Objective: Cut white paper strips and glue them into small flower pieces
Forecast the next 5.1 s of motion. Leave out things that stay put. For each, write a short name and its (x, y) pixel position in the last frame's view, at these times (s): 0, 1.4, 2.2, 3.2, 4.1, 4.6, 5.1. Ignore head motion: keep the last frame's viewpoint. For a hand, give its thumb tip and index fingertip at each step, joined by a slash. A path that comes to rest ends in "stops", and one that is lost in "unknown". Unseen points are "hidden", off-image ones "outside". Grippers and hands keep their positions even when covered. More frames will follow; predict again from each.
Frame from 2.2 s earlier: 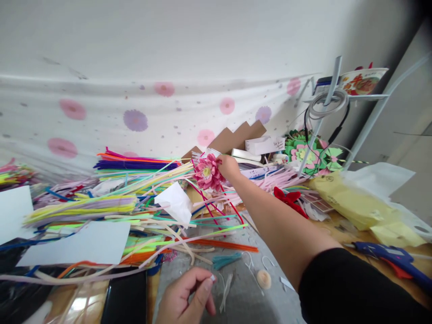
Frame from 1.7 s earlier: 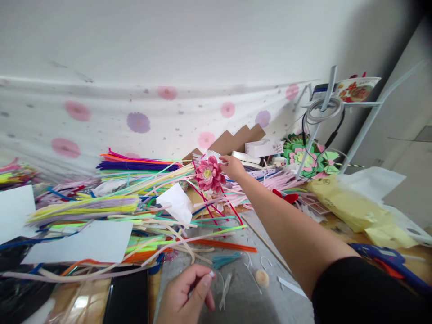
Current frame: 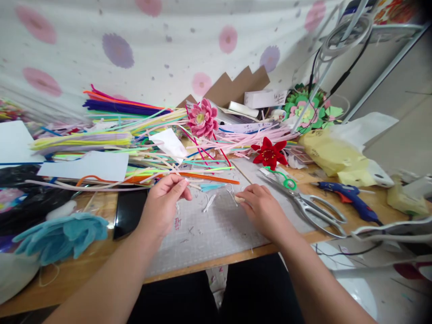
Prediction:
blue hot glue gun: (348, 193) (348, 193) (348, 193) (348, 193) (283, 168) (254, 167) (266, 195)
small white paper strip: (188, 183) (170, 174) (180, 181) (237, 195) (222, 184) (228, 190) (218, 182)
left hand: (188, 182)/(188, 187) (172, 172)/(175, 179) (180, 183)/(180, 187) (240, 195)/(238, 204) (221, 184)/(219, 198) (228, 189)/(228, 199) (216, 182)/(218, 192)
right hand: (243, 202)/(234, 197) (192, 184)/(188, 184) (218, 185)/(221, 182) (319, 192)/(315, 187) (266, 178)/(268, 183) (229, 183)/(235, 180) (250, 200)/(248, 209)

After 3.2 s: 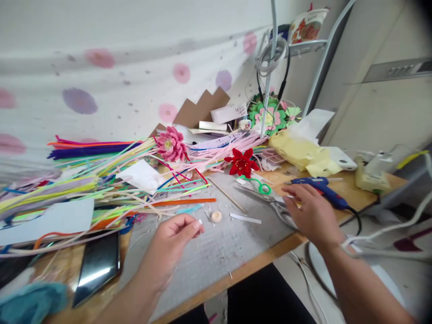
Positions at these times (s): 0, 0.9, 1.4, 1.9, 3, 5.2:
blue hot glue gun: (319, 186) (243, 182) (219, 187) (237, 214) (245, 236) (312, 181)
small white paper strip: (200, 221) (186, 213) (192, 217) (181, 212) (178, 213) (179, 209)
left hand: (202, 221)/(203, 231) (185, 213)/(185, 228) (191, 217)/(193, 228) (178, 212)/(182, 223) (176, 214)/(181, 221) (180, 211)/(183, 216)
right hand: (286, 195)/(283, 191) (221, 198)/(229, 201) (188, 212)/(197, 205) (211, 225)/(216, 234) (214, 246)/(210, 238) (309, 177)/(312, 179)

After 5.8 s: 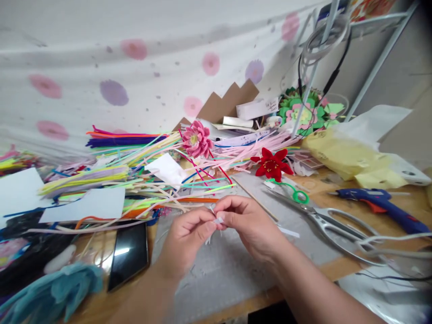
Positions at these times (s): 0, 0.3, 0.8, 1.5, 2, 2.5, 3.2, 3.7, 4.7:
short thin white string: (213, 212) (227, 215) (220, 216) (221, 215) (223, 219) (225, 223) hidden hidden hidden
right hand: (215, 215)/(217, 215) (226, 206)/(228, 212) (224, 218)/(224, 223) (221, 219)/(218, 215) (222, 216)/(224, 226) (224, 212)/(223, 225) (217, 220)/(218, 224) (221, 219)/(219, 225) (222, 221)/(221, 226)

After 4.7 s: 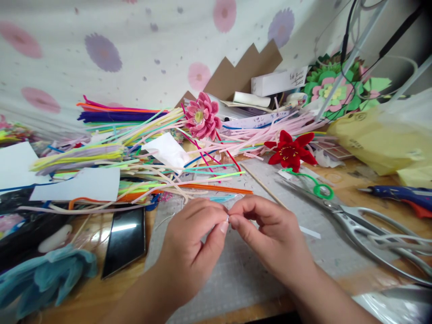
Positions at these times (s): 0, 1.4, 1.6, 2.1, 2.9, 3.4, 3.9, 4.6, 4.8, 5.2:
blue hot glue gun: (406, 196) (406, 196) (406, 196) (406, 196) (406, 196) (406, 196) (406, 196) (419, 200) outside (312, 220)
small white paper strip: (228, 219) hidden hidden (226, 215) (227, 215) (229, 219) (223, 210) (225, 207) (224, 205) (216, 202)
left hand: (224, 222)/(235, 230) (222, 218)/(231, 226) (222, 214)/(230, 222) (223, 216)/(230, 226) (226, 217)/(230, 228) (225, 221)/(230, 237) (223, 210)/(226, 222) (226, 210)/(227, 219) (224, 208)/(226, 221) (215, 204)/(218, 217)
right hand: (232, 218)/(231, 224) (235, 220)/(224, 217) (236, 221)/(223, 214) (230, 216)/(227, 218) (232, 213)/(232, 223) (230, 210)/(233, 217) (324, 303)/(317, 314) outside (419, 208)/(424, 208) (277, 249)/(270, 221)

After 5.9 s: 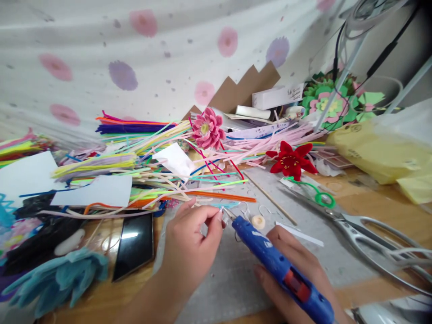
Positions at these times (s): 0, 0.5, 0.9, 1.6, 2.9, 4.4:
blue hot glue gun: (280, 267) (281, 268) (286, 270) (287, 271) outside (392, 208)
small white paper strip: (222, 210) (225, 211) (227, 212) (226, 211) (225, 208) (238, 225)
left hand: (218, 212)/(224, 224) (219, 216)/(226, 223) (218, 217)/(228, 222) (218, 217)/(227, 222) (224, 211)/(224, 226) (231, 227)/(238, 236)
right hand: (257, 264)/(271, 279) (261, 266)/(270, 279) (261, 264)/(265, 276) (264, 264)/(270, 280) outside (246, 231)/(233, 224)

